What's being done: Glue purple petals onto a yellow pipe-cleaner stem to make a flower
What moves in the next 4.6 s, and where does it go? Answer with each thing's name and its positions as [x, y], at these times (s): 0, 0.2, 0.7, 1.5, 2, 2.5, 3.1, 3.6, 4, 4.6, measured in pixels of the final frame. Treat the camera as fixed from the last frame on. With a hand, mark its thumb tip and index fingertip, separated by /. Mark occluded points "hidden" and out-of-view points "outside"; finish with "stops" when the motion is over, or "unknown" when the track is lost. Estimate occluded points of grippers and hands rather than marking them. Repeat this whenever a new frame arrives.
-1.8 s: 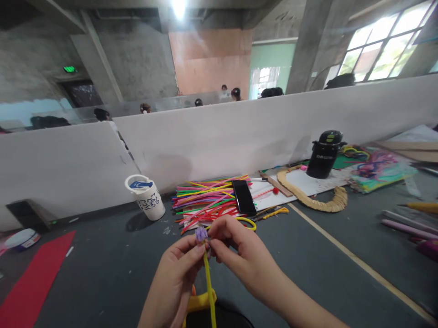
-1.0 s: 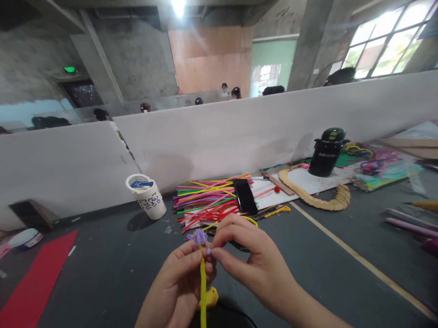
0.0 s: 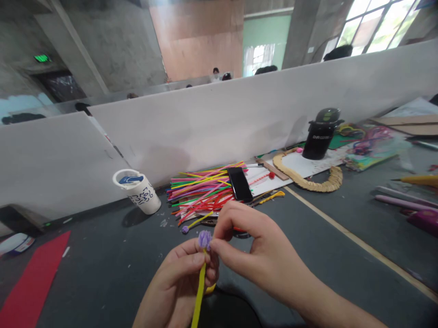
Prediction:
yellow pipe-cleaner stem with purple flower: [203, 262] [203, 262] [199, 265] [203, 272] [196, 271] [202, 266] [199, 293] [196, 267] stops
left hand: [214, 257]/[214, 248] [216, 255]/[215, 247] [209, 255]/[210, 256] [211, 267]/[211, 259] [206, 260]/[207, 265] [199, 262]/[203, 270] [195, 287]/[202, 284] [204, 255]/[202, 240] [201, 251]/[208, 246] [203, 251]/[207, 253]
right hand: [216, 238]/[223, 252] [214, 239]/[219, 253] [217, 236]/[213, 237] [209, 265]/[201, 252] [209, 262]/[200, 237] [211, 235]/[231, 250] [204, 313]/[197, 286] [197, 259]/[198, 243] [195, 256]/[198, 243] [195, 259]/[201, 245]

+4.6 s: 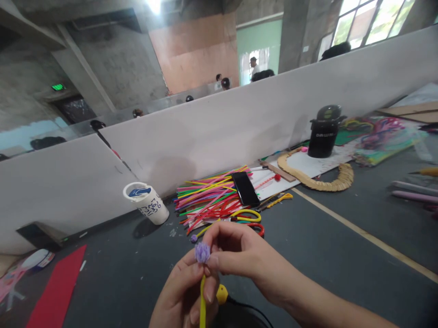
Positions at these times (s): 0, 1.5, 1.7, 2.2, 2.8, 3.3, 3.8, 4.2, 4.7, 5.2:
yellow pipe-cleaner stem with purple flower: [203, 276] [205, 280] [204, 282] [204, 280] [205, 283] [204, 284] [203, 285] [201, 278] [210, 286] [194, 294]
left hand: [209, 260]/[213, 262] [208, 265]/[219, 261] [208, 265]/[218, 259] [207, 265]/[218, 261] [208, 269]/[219, 272] [208, 272]/[222, 267] [207, 266]/[209, 280] [200, 255]/[205, 271] [209, 265]/[214, 274] [197, 270]/[198, 281]
right hand: [200, 268]/[207, 254] [198, 278]/[205, 257] [200, 280]/[205, 258] [199, 266]/[203, 257] [205, 274]/[203, 262] [203, 275]/[204, 267] [212, 269]/[208, 261] [212, 245]/[218, 253] [204, 262]/[207, 259] [207, 267]/[195, 271]

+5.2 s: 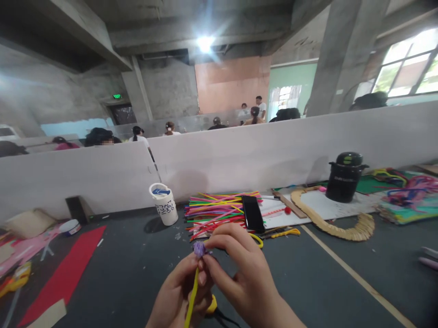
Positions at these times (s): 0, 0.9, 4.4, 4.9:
left hand: [201, 257]/[200, 266] [203, 257]/[203, 249] unknown
right hand: [210, 254]/[202, 252] [206, 252]/[198, 247] [209, 265]/[205, 270] [206, 268]/[202, 270]

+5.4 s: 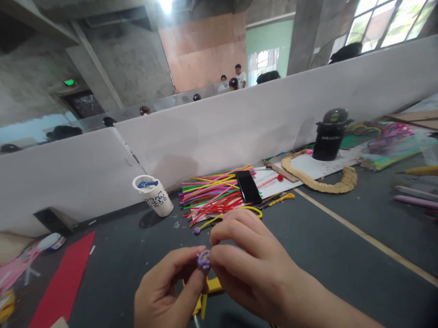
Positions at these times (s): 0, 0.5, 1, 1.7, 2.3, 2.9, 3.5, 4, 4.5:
yellow pipe-cleaner stem with purple flower: [204, 270] [204, 269] [205, 273] [203, 263] [202, 265] [202, 271] [206, 259] [207, 259] [206, 268]
left hand: [203, 263]/[208, 255] [206, 261]/[206, 255] [203, 263]/[205, 257] [196, 270]/[202, 250] [202, 276]/[206, 256] [199, 272]/[198, 260] unknown
right hand: [213, 257]/[213, 266] [210, 266]/[207, 268] [214, 264]/[208, 274] [216, 256]/[209, 267] [215, 256]/[212, 273] [218, 264]/[204, 269] [219, 259]/[209, 261] [215, 259]/[209, 265] [207, 265]/[200, 247]

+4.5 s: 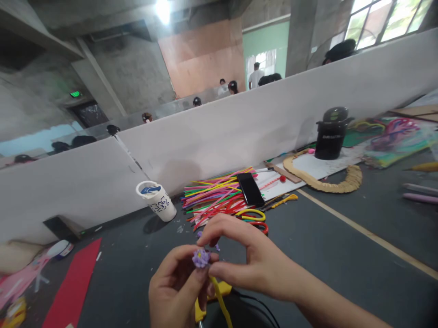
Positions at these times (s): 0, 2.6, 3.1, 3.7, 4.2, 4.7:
yellow pipe-cleaner stem with purple flower: [207, 272] outside [189, 315] [226, 307] [202, 249] [218, 256]
yellow hot glue gun: [209, 297] hidden [237, 250] [236, 260] [256, 236] [232, 222]
left hand: [210, 259]/[200, 253] outside/[193, 317] [179, 287]/[190, 285] [222, 282]/[226, 286] [196, 238]/[193, 235] [216, 240]/[223, 244]
right hand: [208, 270]/[201, 252] [175, 306]/[169, 291] [219, 265]/[225, 268] [217, 278]/[226, 274] [223, 255]/[229, 251] [212, 239]/[220, 244]

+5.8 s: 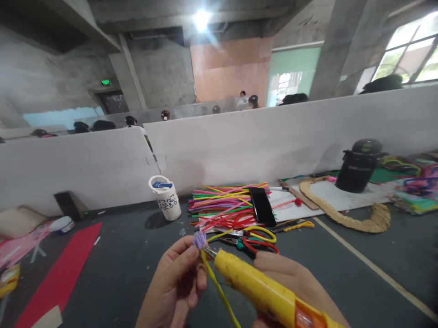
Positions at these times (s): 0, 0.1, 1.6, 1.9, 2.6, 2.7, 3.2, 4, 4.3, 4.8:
yellow pipe-cleaner stem with purple flower: [206, 261] [206, 262] [206, 261] [205, 261] [199, 257] [186, 252] [181, 265] [191, 264] stops
yellow hot glue gun: hidden hidden hidden hidden hidden [259, 284] [196, 307] [203, 300] stops
left hand: [203, 247]/[206, 245] [205, 248]/[207, 246] [202, 243]/[207, 241] [201, 242]/[206, 250] [194, 233]/[193, 235] [180, 225]/[182, 230] [181, 231]/[184, 237] [192, 231]/[196, 241] stops

